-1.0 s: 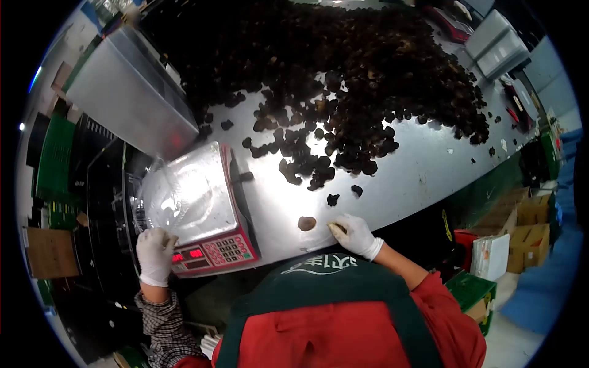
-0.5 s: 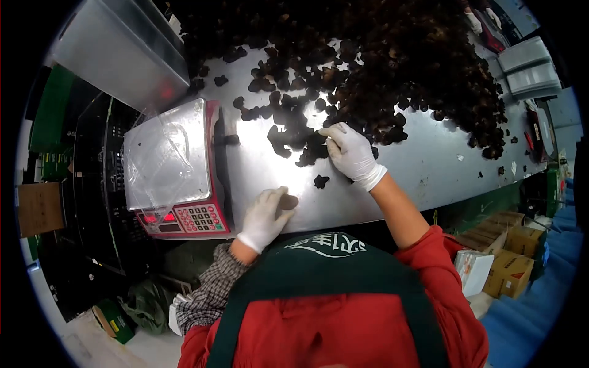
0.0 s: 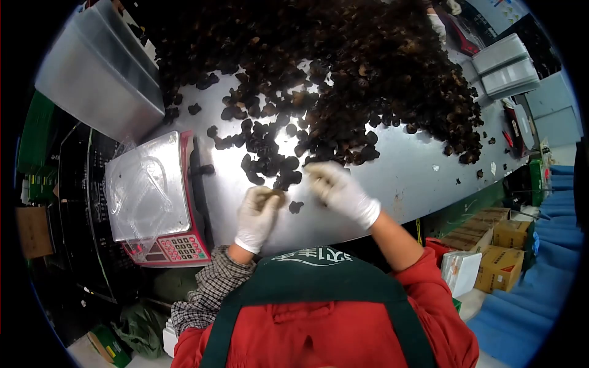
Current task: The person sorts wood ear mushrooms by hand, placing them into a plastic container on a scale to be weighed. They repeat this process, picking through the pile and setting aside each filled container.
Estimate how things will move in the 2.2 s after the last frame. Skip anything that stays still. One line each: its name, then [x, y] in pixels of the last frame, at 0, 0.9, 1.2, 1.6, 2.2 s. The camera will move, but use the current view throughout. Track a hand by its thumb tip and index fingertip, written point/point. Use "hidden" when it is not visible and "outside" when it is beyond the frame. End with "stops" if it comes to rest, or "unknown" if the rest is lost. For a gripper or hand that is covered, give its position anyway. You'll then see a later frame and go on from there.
small bunch of dark wood ear mushrooms: [339, 143] [339, 143] [339, 143] [334, 137] [315, 148]
left hand: [277, 199]/[273, 192] [262, 177]/[243, 148] [272, 117]/[262, 95] [288, 119]/[292, 105] [255, 105]/[240, 83]
right hand: [316, 186]/[310, 174] [304, 119]/[303, 117] [415, 186]/[416, 184] [358, 130]/[368, 108] [315, 126]/[321, 102]

